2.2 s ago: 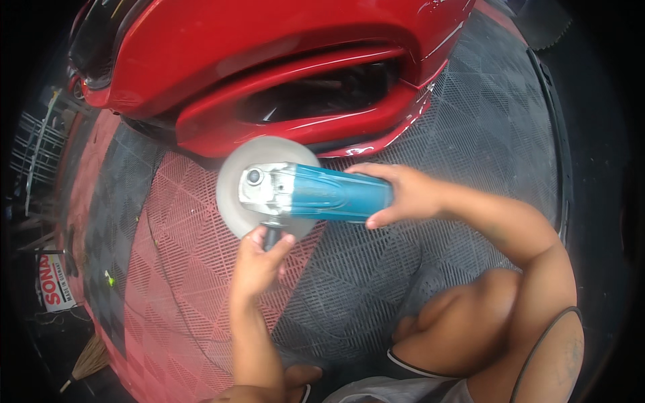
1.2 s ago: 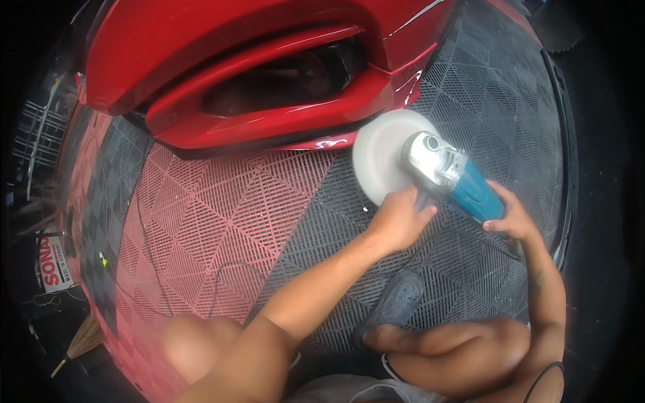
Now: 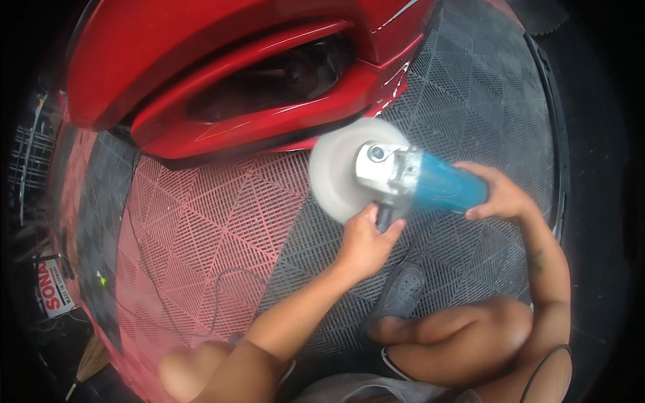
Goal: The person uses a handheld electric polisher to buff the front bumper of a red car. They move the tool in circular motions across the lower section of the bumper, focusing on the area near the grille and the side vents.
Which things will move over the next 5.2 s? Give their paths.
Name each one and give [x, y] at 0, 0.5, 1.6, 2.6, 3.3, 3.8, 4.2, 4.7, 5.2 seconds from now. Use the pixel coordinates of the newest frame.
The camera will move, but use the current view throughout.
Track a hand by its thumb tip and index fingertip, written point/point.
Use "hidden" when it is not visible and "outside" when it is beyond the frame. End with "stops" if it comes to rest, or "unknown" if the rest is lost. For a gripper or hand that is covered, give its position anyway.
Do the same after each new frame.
blue electric polisher with white pad: [409, 173] [422, 163] [312, 209] [301, 203] [424, 165] [315, 187] [333, 186] [418, 169] [292, 190]
left hand: [401, 219]/[389, 215] [413, 210]/[399, 206] [322, 233]/[317, 229] [311, 231]/[307, 230] [407, 215]/[393, 209] [319, 236]/[311, 235] [333, 236]/[323, 233] [403, 216]/[385, 216] [301, 237]/[294, 236]
right hand: [469, 221]/[453, 167] [479, 210]/[459, 159] [381, 238]/[355, 184] [379, 226]/[348, 176] [476, 219]/[459, 167] [396, 227]/[374, 173] [411, 229]/[389, 170] [473, 225]/[459, 167] [374, 226]/[352, 169]

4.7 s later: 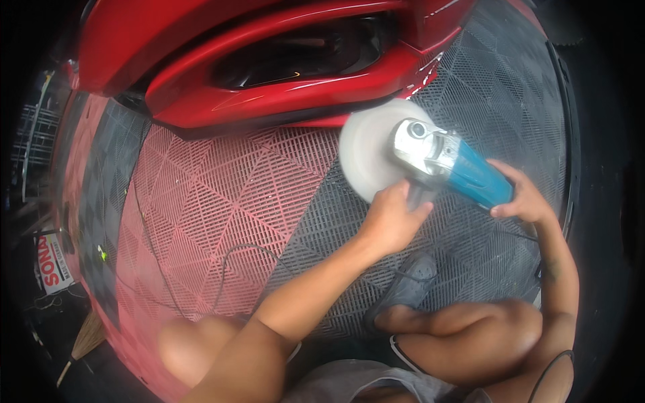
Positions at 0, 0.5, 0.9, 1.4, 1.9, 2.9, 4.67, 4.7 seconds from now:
blue electric polisher with white pad: [446, 158] [320, 165] [393, 166] [468, 147] [381, 169] [379, 173] [228, 165] [212, 170]
left hand: [429, 203]/[410, 201] [324, 216]/[316, 214] [384, 218]/[372, 211] [452, 192]/[437, 185] [373, 221]/[363, 212] [372, 218]/[360, 210] [233, 205]/[230, 207] [227, 207]/[225, 209]
right hand: [494, 220]/[483, 162] [404, 210]/[383, 151] [461, 215]/[443, 157] [509, 208]/[495, 158] [452, 216]/[431, 160] [446, 216]/[425, 157] [294, 212]/[282, 153] [285, 211]/[274, 154]

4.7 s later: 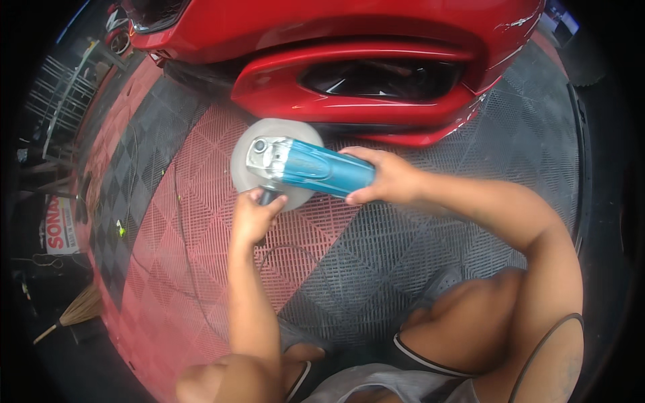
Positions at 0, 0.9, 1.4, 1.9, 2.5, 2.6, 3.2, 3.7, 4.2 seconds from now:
blue electric polisher with white pad: [286, 161] [466, 186] [370, 178] [285, 172] [339, 177] [304, 173] [360, 178] [461, 181] [490, 180]
left hand: [291, 199]/[286, 201] [448, 218]/[434, 217] [362, 213]/[355, 213] [289, 203]/[286, 204] [329, 204]/[325, 202] [303, 202]/[300, 198] [357, 212]/[353, 212] [450, 212]/[442, 211] [481, 209]/[474, 211]
right hand: [356, 206]/[347, 158] [498, 241]/[498, 196] [426, 220]/[417, 172] [342, 202]/[329, 156] [389, 217]/[384, 164] [358, 209]/[351, 158] [423, 222]/[414, 170] [504, 226]/[495, 179] [530, 220]/[519, 175]

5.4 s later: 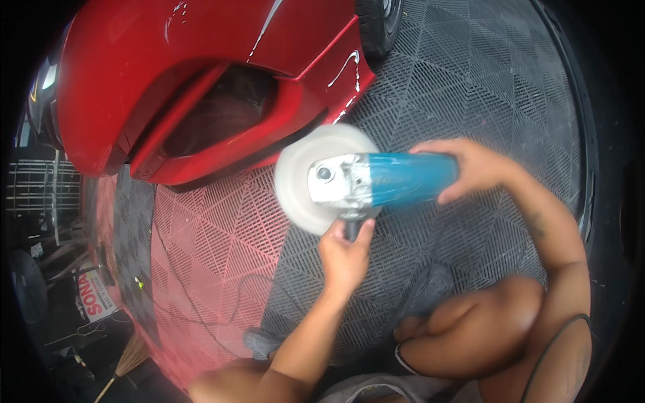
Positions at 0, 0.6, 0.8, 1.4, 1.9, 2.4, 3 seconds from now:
blue electric polisher with white pad: [363, 180] [344, 188] [290, 204] [335, 189] [389, 158] [261, 209] [373, 173]
left hand: [368, 219]/[362, 226] [352, 225]/[346, 230] [305, 234]/[302, 241] [343, 230]/[338, 235] [385, 206]/[377, 210] [279, 241]/[277, 246] [374, 217]/[369, 222]
right hand: [444, 206]/[412, 153] [427, 216]/[395, 164] [370, 229]/[343, 176] [418, 224]/[391, 162] [465, 201]/[439, 145] [337, 238]/[318, 182] [453, 223]/[431, 159]

